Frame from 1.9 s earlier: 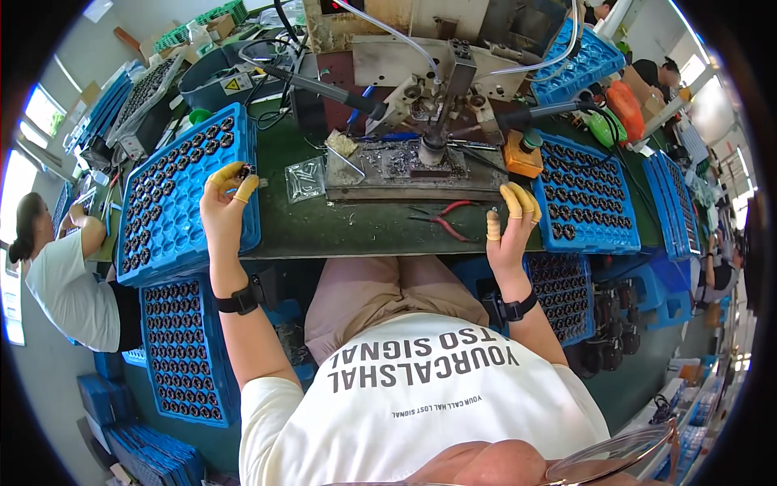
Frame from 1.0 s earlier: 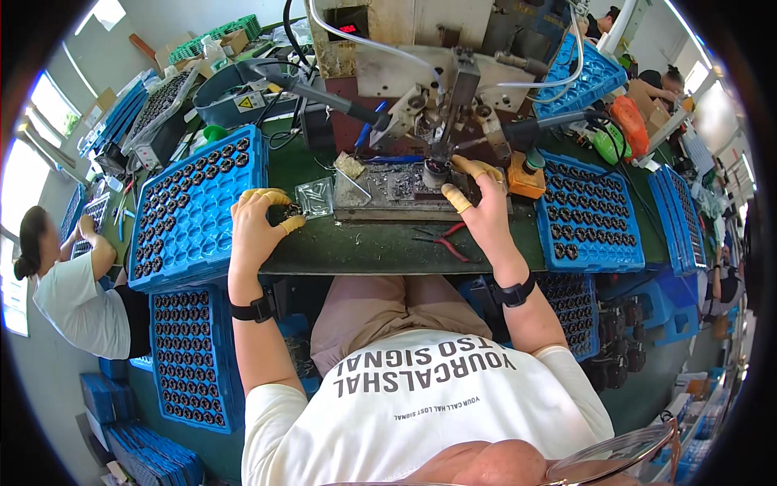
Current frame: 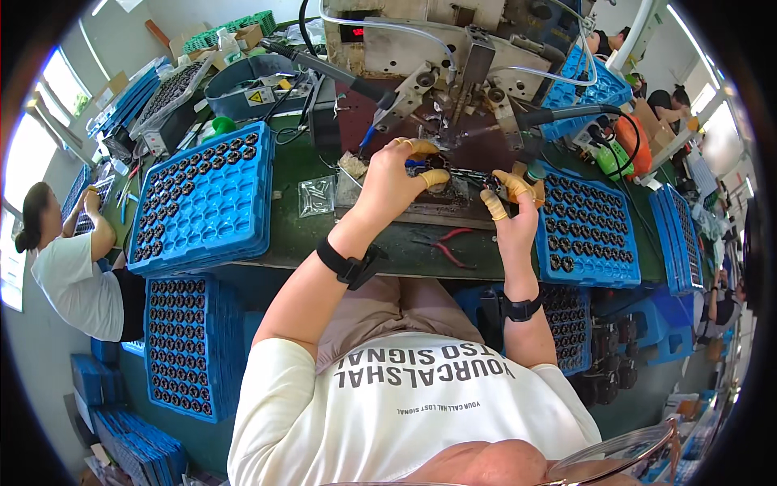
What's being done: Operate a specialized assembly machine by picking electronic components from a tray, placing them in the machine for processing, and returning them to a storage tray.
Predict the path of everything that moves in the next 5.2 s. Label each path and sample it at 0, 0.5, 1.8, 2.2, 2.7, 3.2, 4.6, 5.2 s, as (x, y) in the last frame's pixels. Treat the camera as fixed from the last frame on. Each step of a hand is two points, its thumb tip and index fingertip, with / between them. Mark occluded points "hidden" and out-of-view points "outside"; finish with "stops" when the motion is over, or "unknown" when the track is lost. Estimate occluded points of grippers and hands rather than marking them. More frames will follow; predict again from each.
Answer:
round black electronic component: (494, 183) (514, 188) (581, 258) stops
round black electronic component: (435, 162) (438, 165) (436, 169) (436, 169) (436, 169) (436, 169) (462, 172) (483, 208)
round black electronic component: hidden hidden (209, 148) (246, 173) (261, 175) (253, 182) (421, 159) (436, 165)
left hand: (442, 176)/(429, 146) (445, 182)/(436, 158) (208, 140)/(207, 137) (247, 183)/(243, 161) (263, 183)/(257, 167) (260, 189)/(252, 172) (424, 172)/(419, 143) (438, 182)/(432, 156)
right hand: (483, 193)/(496, 176) (505, 196)/(520, 179) (576, 263)/(587, 251) (577, 262)/(583, 251) (558, 238)/(560, 230) (486, 225)/(496, 204) (453, 185)/(468, 161) (473, 219)/(488, 196)

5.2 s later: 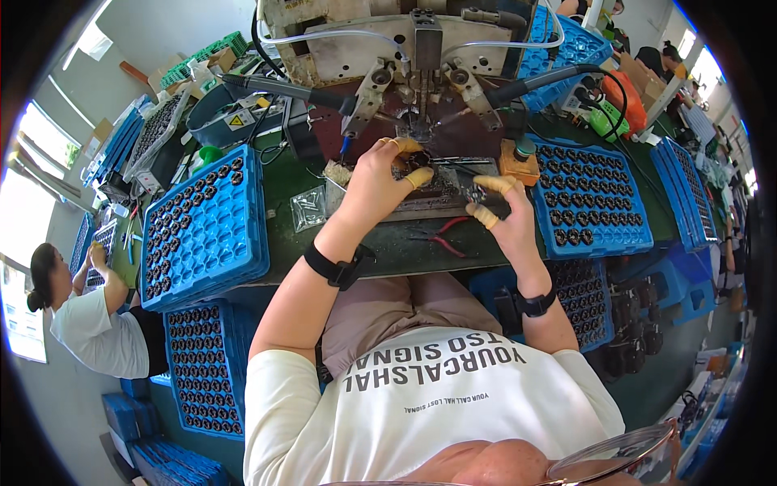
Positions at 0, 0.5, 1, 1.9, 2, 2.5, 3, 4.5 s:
round black electronic component: (476, 194) (487, 199) (430, 224) (432, 235) (430, 234) (526, 225) (612, 229) (597, 235)
round black electronic component: (419, 159) (419, 161) (420, 161) (420, 161) (420, 161) (420, 161) (420, 161) (338, 237)
thin dark metal file: (475, 173) (475, 173) (475, 173) (475, 173) (475, 173) (475, 173) hidden (473, 146)
left hand: (426, 175)/(416, 149) (424, 176)/(409, 143) (423, 231)/(425, 206) (432, 250)/(427, 220) (431, 253)/(425, 218) (428, 269)/(425, 229) (370, 267)/(371, 256) (357, 246)/(338, 227)
right hand: (468, 207)/(479, 181) (480, 212)/(494, 187) (431, 244)/(438, 212) (443, 232)/(449, 223) (444, 232)/(449, 223) (522, 228)/(523, 217) (615, 225)/(614, 222) (484, 162)/(480, 164)

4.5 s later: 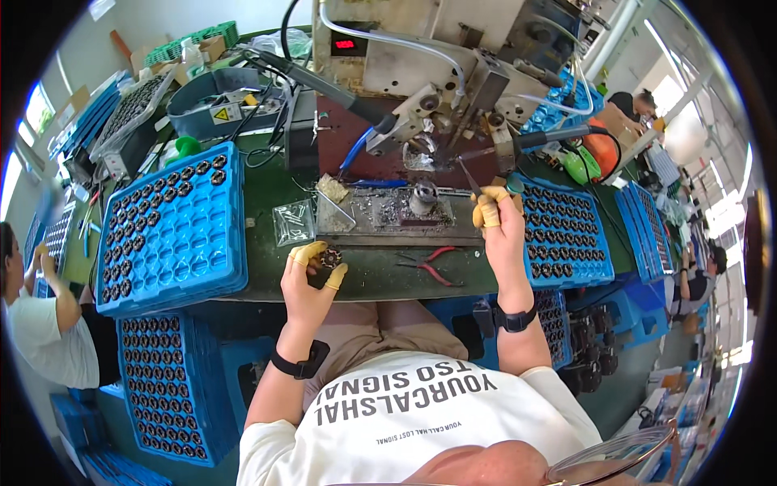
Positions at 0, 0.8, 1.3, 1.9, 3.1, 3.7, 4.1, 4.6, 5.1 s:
thin dark metal file: (471, 180) (487, 232) (452, 176) (483, 180) (465, 177) (462, 182) (472, 175) (456, 179) (454, 180)
left hand: (342, 267)/(326, 246) (339, 265)/(322, 245) (328, 261)/(310, 242) stops
right hand: (481, 197)/(476, 198) (488, 233)/(481, 232) (454, 191)/(456, 181) (486, 197)/(489, 195) (473, 187)/(479, 189) (470, 194)/(476, 197) (480, 188)/(483, 191) (464, 193)/(459, 198) (465, 198)/(460, 198)

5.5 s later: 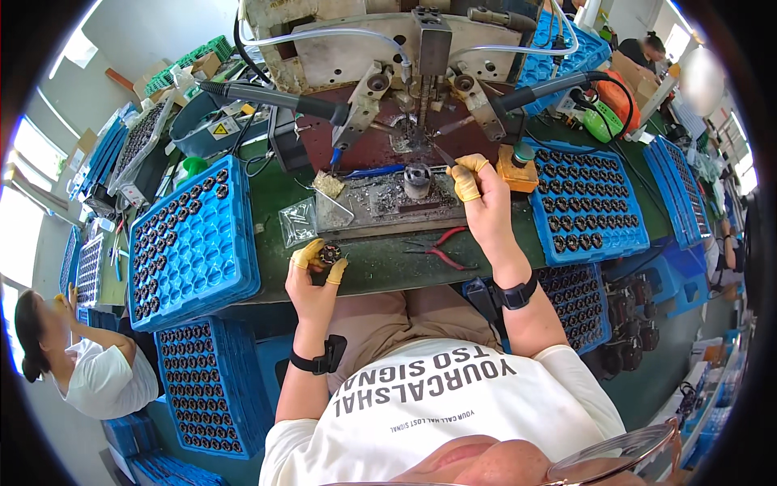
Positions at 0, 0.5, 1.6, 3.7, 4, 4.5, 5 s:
round black electronic component: (329, 254) (327, 255) (325, 251) (384, 201) (409, 171) (417, 175) (418, 175)
thin dark metal file: (446, 157) (482, 144) (476, 148) (468, 180) stops
left hand: (342, 260)/(321, 242) (342, 260)/(320, 243) (340, 260)/(318, 243) (393, 208)/(377, 179) (422, 186)/(405, 159) (430, 189)/(408, 162) (436, 190)/(411, 153)
right hand: (453, 171)/(451, 169) (492, 157)/(496, 157) (486, 157)/(488, 162) (483, 207)/(484, 186) (483, 220)/(482, 200) (484, 226)/(482, 206) (516, 182)/(522, 155)

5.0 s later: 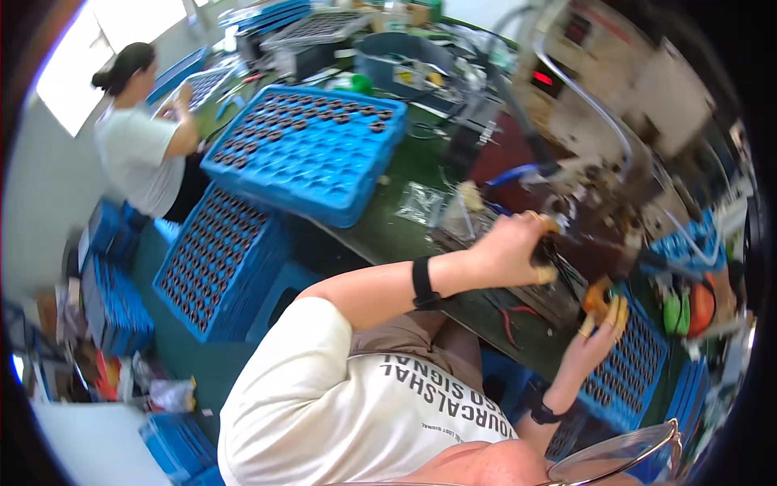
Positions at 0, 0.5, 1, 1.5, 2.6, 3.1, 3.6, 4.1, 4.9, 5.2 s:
round black electronic component: (552, 247) (552, 247) (552, 247) (552, 247) (552, 247) (552, 247) (548, 247) (578, 293) (586, 320) (585, 321)
round black electronic component: hidden (344, 115) (352, 103) (377, 153) (380, 153) (381, 161) (382, 165) (510, 221) (549, 247) (547, 246)
left hand: (548, 272)/(553, 229) (347, 118)/(347, 106) (356, 113)/(350, 101) (384, 160)/(379, 139) (385, 165)/(378, 141) (384, 171)/(379, 148) (383, 176)/(381, 156) (502, 233)/(512, 204) (538, 254)/(546, 226) (534, 257)/(544, 229)
right hand: (597, 312)/(616, 297) (600, 307)/(612, 298) (565, 322)/(586, 310) (562, 322)/(581, 309) (558, 324)/(574, 310) (542, 283)/(564, 267) (536, 262)/(560, 246) (558, 298)/(580, 274) (568, 329)/(586, 302) (562, 328)/(585, 304)

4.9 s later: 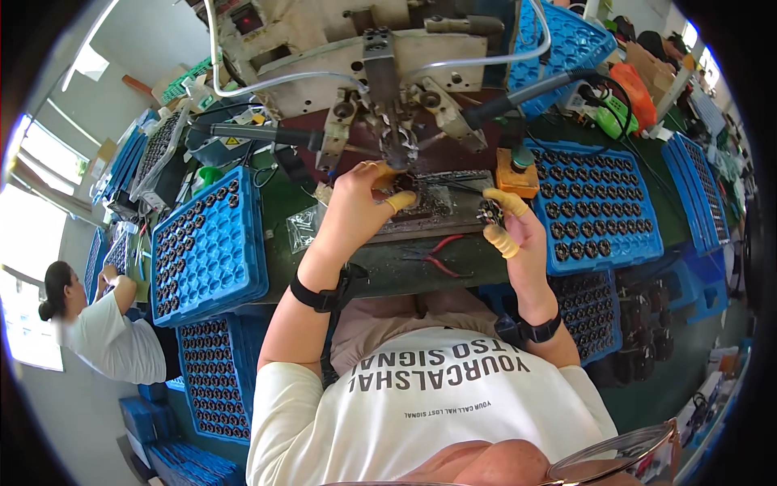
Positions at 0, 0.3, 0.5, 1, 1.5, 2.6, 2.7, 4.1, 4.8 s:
round black electronic component: (489, 213) (490, 213) (486, 213) (476, 225) (510, 184) (621, 237) (619, 232) hidden (599, 257)
round black electronic component: (221, 194) (221, 194) (221, 194) (221, 194) (221, 194) hidden hidden (239, 244) (244, 243)
left hand: (407, 194)/(396, 166) (406, 200)/(397, 170) (412, 203)/(397, 171) (362, 230)/(350, 204) (232, 255)/(220, 248) (224, 189)/(218, 173) (225, 188)/(219, 170) (263, 236)/(247, 222) (265, 241)/(248, 227)
right hand: (482, 232)/(485, 194) (478, 235)/(487, 196) (475, 235)/(486, 196) (464, 238)/(478, 210) (499, 191)/(522, 168) (619, 243)/(630, 227) (618, 242)/(630, 228) (477, 241)/(487, 216) (473, 241)/(478, 218)

